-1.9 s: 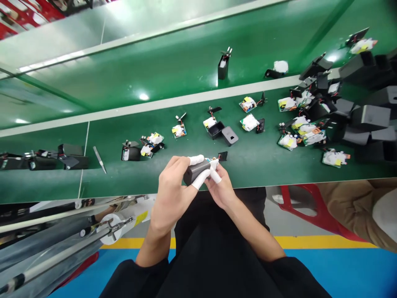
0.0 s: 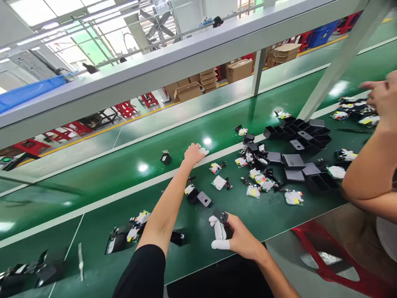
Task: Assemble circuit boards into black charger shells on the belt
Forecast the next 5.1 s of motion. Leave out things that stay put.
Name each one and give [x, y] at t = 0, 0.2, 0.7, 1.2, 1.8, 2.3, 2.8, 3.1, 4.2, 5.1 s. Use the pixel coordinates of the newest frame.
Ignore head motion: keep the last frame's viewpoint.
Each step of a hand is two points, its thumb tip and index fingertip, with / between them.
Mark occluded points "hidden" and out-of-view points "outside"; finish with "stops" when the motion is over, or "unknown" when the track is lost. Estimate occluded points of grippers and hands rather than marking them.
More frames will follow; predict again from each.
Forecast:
black charger shell: [178, 238] [178, 238] [178, 238] [178, 238] [178, 238] [178, 238] [178, 238] [178, 238] [193, 267] [191, 270]
circuit board with black plug cover: [220, 228] [219, 225] [220, 224] [220, 224] [220, 226] [222, 225] [203, 256] [195, 265] [200, 275] [196, 272]
white-topped circuit board: [203, 151] [206, 145] [234, 135] [231, 139] [220, 153] [203, 173] stops
left hand: [205, 152]/[202, 149] [208, 147]/[206, 145] [238, 138]/[236, 134] [226, 144]/[232, 138] [215, 158]/[219, 155] [205, 177]/[203, 167] [194, 260]/[198, 245] [185, 267]/[192, 258] [201, 282]/[189, 249] [202, 283]/[191, 251]

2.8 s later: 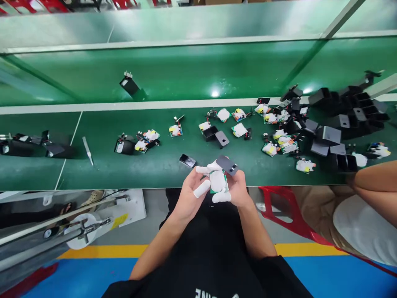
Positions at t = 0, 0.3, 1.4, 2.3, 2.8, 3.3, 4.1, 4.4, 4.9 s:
black charger shell: [187, 161] [187, 161] [209, 184] [205, 185] [211, 185] [206, 179] [213, 168] stops
circuit board with black plug cover: [218, 180] [205, 183] [218, 190] [213, 188] [213, 187] [210, 175] hidden hidden hidden
left hand: [211, 180]/[212, 171] [198, 182]/[201, 179] [210, 195]/[209, 171] [210, 196]/[210, 173] [214, 200]/[211, 175] [217, 196]/[207, 171] [206, 177]/[203, 161] [207, 177]/[202, 162] [210, 186]/[204, 165]

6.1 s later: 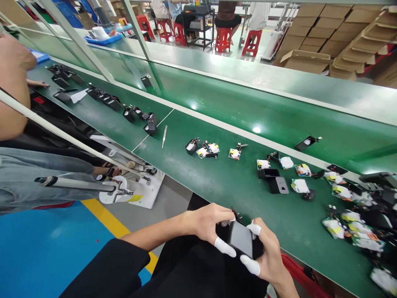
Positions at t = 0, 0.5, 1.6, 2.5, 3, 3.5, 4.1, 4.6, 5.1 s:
black charger shell: [239, 238] [256, 219] [264, 220] [263, 219] [265, 226] [269, 220] [241, 196] [241, 194] [238, 196]
left hand: [230, 269]/[224, 228] [249, 228]/[242, 212] [266, 222]/[252, 214] [263, 209]/[248, 213] [280, 220]/[260, 212] [268, 222]/[262, 203] [249, 203]/[246, 191] [243, 201]/[239, 193] [242, 200]/[240, 193]
right hand: [240, 250]/[249, 239] [269, 224]/[263, 223] [276, 224]/[266, 223] [275, 220]/[265, 223] [266, 236]/[256, 226] [255, 226]/[272, 229] [252, 211]/[260, 201] [249, 198]/[249, 184] [256, 204]/[244, 190]

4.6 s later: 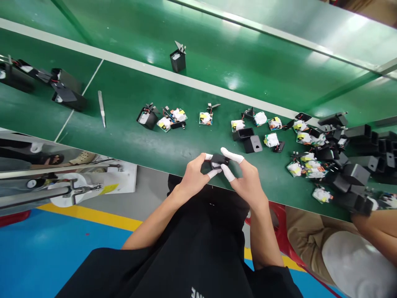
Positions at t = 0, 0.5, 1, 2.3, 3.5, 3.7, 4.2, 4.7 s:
black charger shell: [216, 163] [210, 167] [204, 170] hidden [193, 205] [192, 211] [189, 204] [189, 169]
left hand: [219, 169]/[214, 162] [218, 168]/[215, 162] [218, 169]/[213, 165] [204, 157]/[202, 159] [204, 211]/[194, 190] [206, 210]/[187, 198] [201, 191]/[183, 186] [186, 157]/[183, 163]
right hand: [224, 166]/[223, 151] [232, 169]/[218, 158] [228, 169]/[214, 161] unknown

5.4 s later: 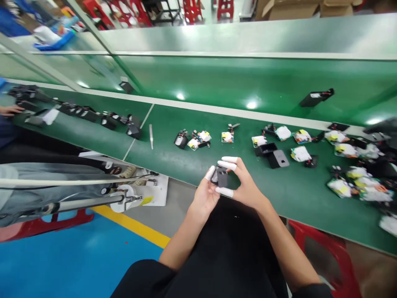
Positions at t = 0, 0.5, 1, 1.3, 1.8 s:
black charger shell: [220, 177] [210, 189] [107, 146] [108, 139] [102, 132]
left hand: [215, 167]/[217, 167] [214, 192]/[214, 184] [122, 142]/[112, 148] [116, 138]/[106, 137] [155, 145]/[166, 149]
right hand: [218, 188]/[218, 163] [217, 188]/[215, 179] [216, 185]/[214, 176] [217, 180]/[216, 175] [218, 177]/[217, 174]

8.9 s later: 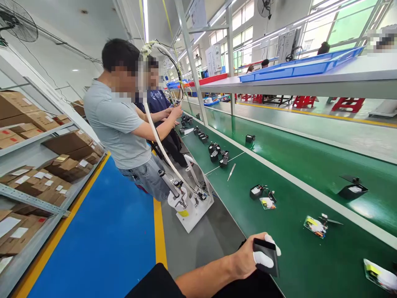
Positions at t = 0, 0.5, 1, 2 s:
black charger shell: [267, 255] [284, 272] [302, 292] outside
left hand: [281, 275]/[274, 251] outside/[298, 276] unknown

